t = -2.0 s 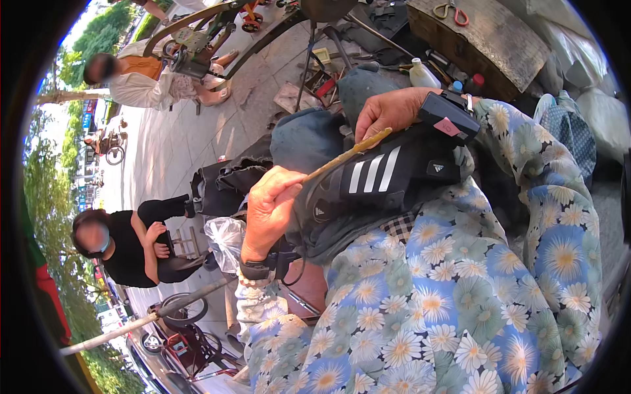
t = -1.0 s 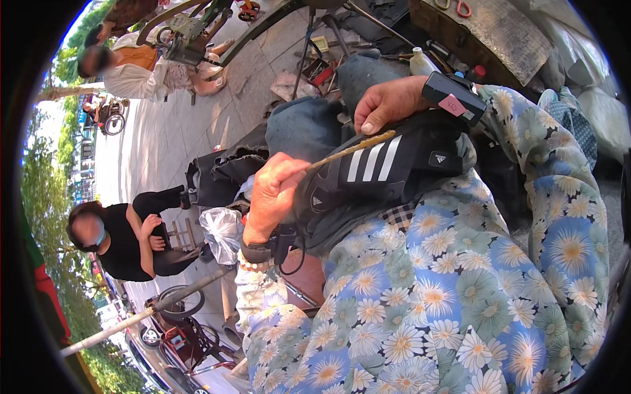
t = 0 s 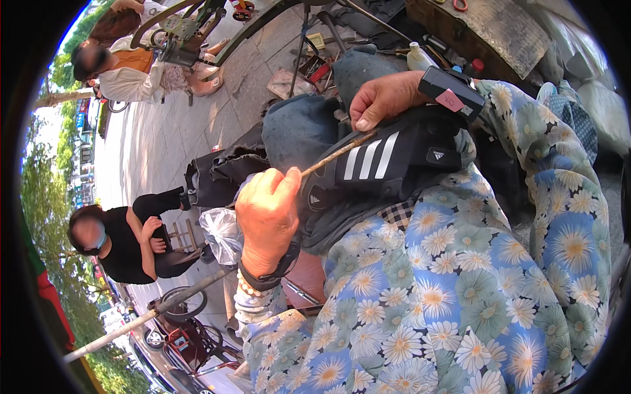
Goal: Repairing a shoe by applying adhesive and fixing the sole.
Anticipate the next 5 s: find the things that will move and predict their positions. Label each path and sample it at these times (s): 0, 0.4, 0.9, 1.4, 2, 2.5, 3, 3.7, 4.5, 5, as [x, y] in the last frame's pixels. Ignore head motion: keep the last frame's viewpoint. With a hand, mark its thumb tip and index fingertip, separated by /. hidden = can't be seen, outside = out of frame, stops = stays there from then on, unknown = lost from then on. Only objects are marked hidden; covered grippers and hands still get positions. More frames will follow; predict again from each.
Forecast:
thin wooden glue stick: [335, 156] [348, 156] [354, 159] [340, 167] [334, 166] [347, 158] [364, 154] [330, 168] [334, 165] [325, 167]
left hand: [285, 187]/[294, 172] [303, 189]/[311, 169] [319, 187]/[311, 189] [302, 198]/[292, 205] [299, 193]/[296, 182] [307, 179]/[308, 173] [321, 178]/[321, 172] [287, 191]/[287, 179] [292, 200]/[293, 183] [285, 196]/[285, 188]
right hand: [358, 129]/[360, 135] [365, 136]/[365, 139] [369, 136]/[368, 139] [363, 138]/[364, 140] [362, 134]/[364, 136] [363, 132]/[368, 135] [365, 139]/[368, 140] [363, 138]/[367, 140] [358, 135]/[360, 141] [359, 131]/[360, 140]

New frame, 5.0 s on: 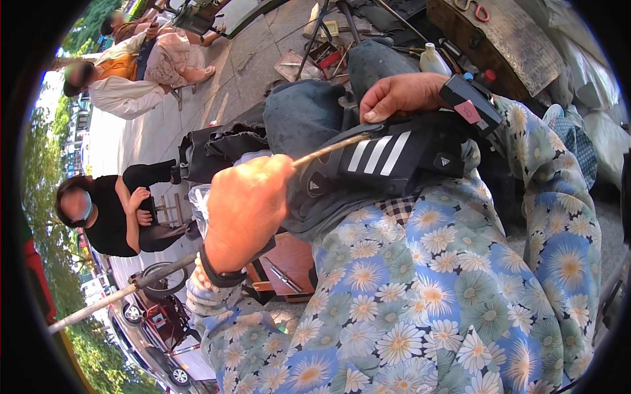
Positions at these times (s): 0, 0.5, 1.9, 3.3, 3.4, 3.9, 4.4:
black sneaker with white stripes: [385, 159] [387, 163] [397, 178] [402, 72] [404, 72] [410, 83] [415, 103]
thin wooden glue stick: [329, 150] [359, 145] [396, 186] [390, 106] [391, 115] [394, 136] [389, 147]
left hand: [284, 175]/[285, 167] [311, 169]/[314, 162] [339, 221]/[350, 209] [364, 138]/[366, 122] [365, 148]/[367, 131] [364, 164]/[365, 154] [351, 173]/[361, 158]
right hand: [367, 119]/[366, 129] [367, 127]/[367, 135] [362, 153]/[376, 154] [433, 60]/[420, 53] [436, 64]/[421, 57] [450, 80]/[430, 66] [453, 116]/[464, 114]

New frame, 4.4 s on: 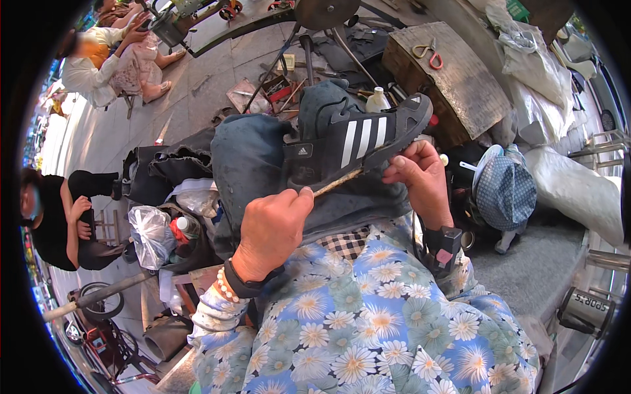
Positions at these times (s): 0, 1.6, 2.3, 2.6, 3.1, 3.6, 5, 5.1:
black sneaker with white stripes: [363, 143] [349, 160] [352, 146] [351, 141] [348, 139] [342, 135] [340, 140] [339, 139]
thin wooden glue stick: [335, 183] [322, 197] [311, 190] [313, 185] [312, 182] [286, 191] [302, 156] [297, 160]
left hand: [297, 206]/[308, 193] [278, 225]/[287, 209] [269, 219]/[276, 205] [271, 219]/[277, 202] [271, 216]/[279, 200] [243, 225]/[249, 210] [246, 175]/[254, 163] [242, 183]/[250, 170]
right hand: [398, 157]/[407, 155] [378, 184]/[362, 148] [364, 171]/[372, 183] [361, 153]/[366, 171] [360, 145]/[365, 160] [357, 148]/[357, 155] [350, 160]/[354, 166] [349, 159]/[351, 166]

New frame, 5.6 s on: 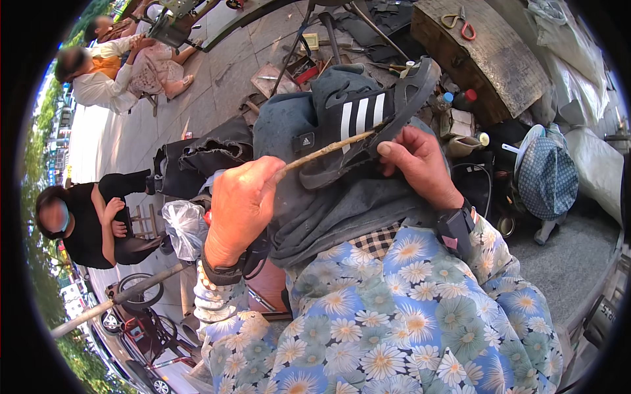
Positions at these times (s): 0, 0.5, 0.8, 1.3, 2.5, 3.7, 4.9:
thin wooden glue stick: [325, 151] [330, 159] [340, 169] [343, 166] [308, 192] [340, 190] [339, 166]
left hand: [273, 175]/[277, 167] [283, 177]/[282, 172] [297, 205]/[300, 196] [302, 206]/[304, 193] [271, 233]/[270, 225] [303, 221]/[304, 213] [292, 196]/[297, 185]

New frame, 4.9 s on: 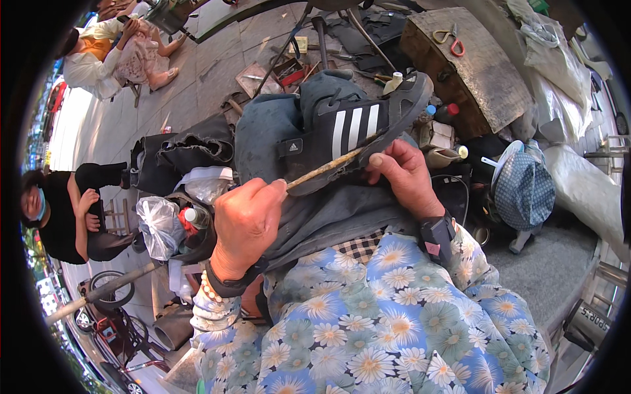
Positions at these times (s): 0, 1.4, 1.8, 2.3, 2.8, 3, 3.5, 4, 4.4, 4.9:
thin wooden glue stick: [323, 168] [324, 150] [318, 172] [298, 193] [308, 185] [324, 180] [295, 195] [299, 191] [324, 177] [339, 171]
left hand: [273, 197]/[280, 185] [277, 168]/[276, 166] [276, 199]/[278, 194] [253, 219]/[254, 214] [268, 214]/[270, 207] [292, 211]/[293, 201] [252, 235]/[252, 229] [253, 228]/[255, 221] [286, 213]/[287, 206] [306, 201]/[310, 192]

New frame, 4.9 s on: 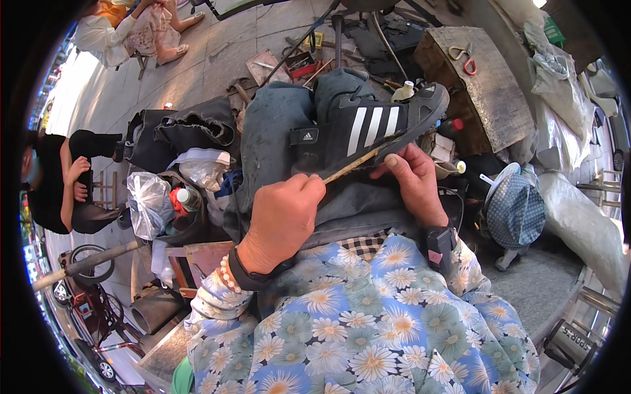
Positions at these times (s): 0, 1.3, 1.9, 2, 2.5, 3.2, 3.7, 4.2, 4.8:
thin wooden glue stick: [349, 167] [333, 178] [334, 187] [334, 186] [335, 180] [334, 180] [337, 173] [318, 175] [342, 167]
left hand: [312, 193]/[318, 185] [292, 216]/[292, 206] [295, 225]/[297, 218] [294, 226]/[297, 215] [298, 209]/[300, 203] [294, 210]/[296, 206] [295, 200]/[299, 189] [272, 196]/[275, 191] [311, 185]/[313, 180]

